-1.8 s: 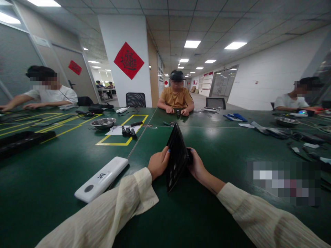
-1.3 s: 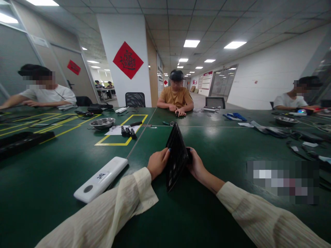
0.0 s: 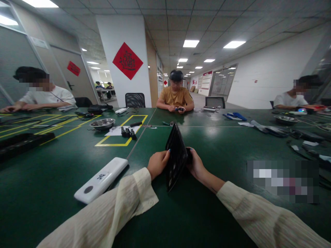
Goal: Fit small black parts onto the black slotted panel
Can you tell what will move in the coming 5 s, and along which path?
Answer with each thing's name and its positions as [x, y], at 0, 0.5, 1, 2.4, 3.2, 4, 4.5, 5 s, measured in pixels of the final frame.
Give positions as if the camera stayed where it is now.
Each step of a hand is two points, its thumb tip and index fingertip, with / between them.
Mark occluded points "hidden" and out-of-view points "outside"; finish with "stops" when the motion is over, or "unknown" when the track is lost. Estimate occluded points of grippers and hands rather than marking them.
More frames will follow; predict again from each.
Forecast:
left hand: [170, 151]/[169, 161] [168, 152]/[167, 151] [169, 152]/[169, 156] [169, 151]/[168, 158] [169, 151]/[168, 156] [170, 152]/[169, 154] stops

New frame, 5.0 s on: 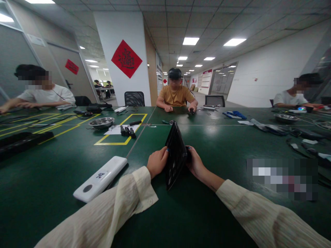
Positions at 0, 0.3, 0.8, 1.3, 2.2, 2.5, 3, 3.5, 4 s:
left hand: [167, 150]/[168, 153] [168, 150]/[167, 154] [169, 150]/[168, 156] [170, 150]/[169, 159] [169, 151]/[168, 156] [168, 151]/[168, 156] [169, 150]/[168, 155] [169, 151]/[168, 157] [169, 151]/[168, 160]

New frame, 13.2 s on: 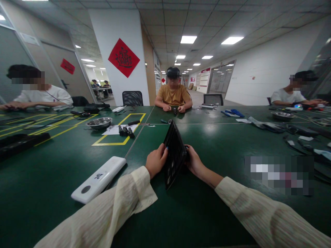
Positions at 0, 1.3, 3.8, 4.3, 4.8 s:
black slotted panel: [175, 153] [175, 154] [170, 164] [170, 165] [166, 167]
small black block part: [187, 153] [187, 153] [187, 148] [185, 148] [173, 150]
left hand: [167, 149]/[166, 153] [167, 149]/[166, 158] [159, 156]/[163, 149] [150, 154]/[151, 155] [148, 152]/[147, 152]
right hand: [185, 148]/[183, 147] [185, 149]/[184, 147] [180, 152]/[187, 137] [179, 153]/[183, 138] [166, 198]/[160, 177]

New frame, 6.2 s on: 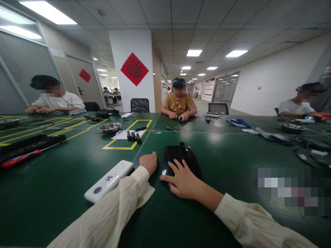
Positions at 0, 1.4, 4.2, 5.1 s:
black slotted panel: [181, 164] [245, 152] [263, 155] [263, 155]
small black block part: [183, 150] [245, 142] [192, 139] [158, 170]
left hand: [154, 157]/[154, 159] [156, 157]/[154, 159] [153, 159]/[153, 162] [144, 157]/[144, 158]
right hand: [168, 187]/[161, 178] [229, 153]/[224, 150] [195, 142]/[191, 145] [219, 142]/[217, 136]

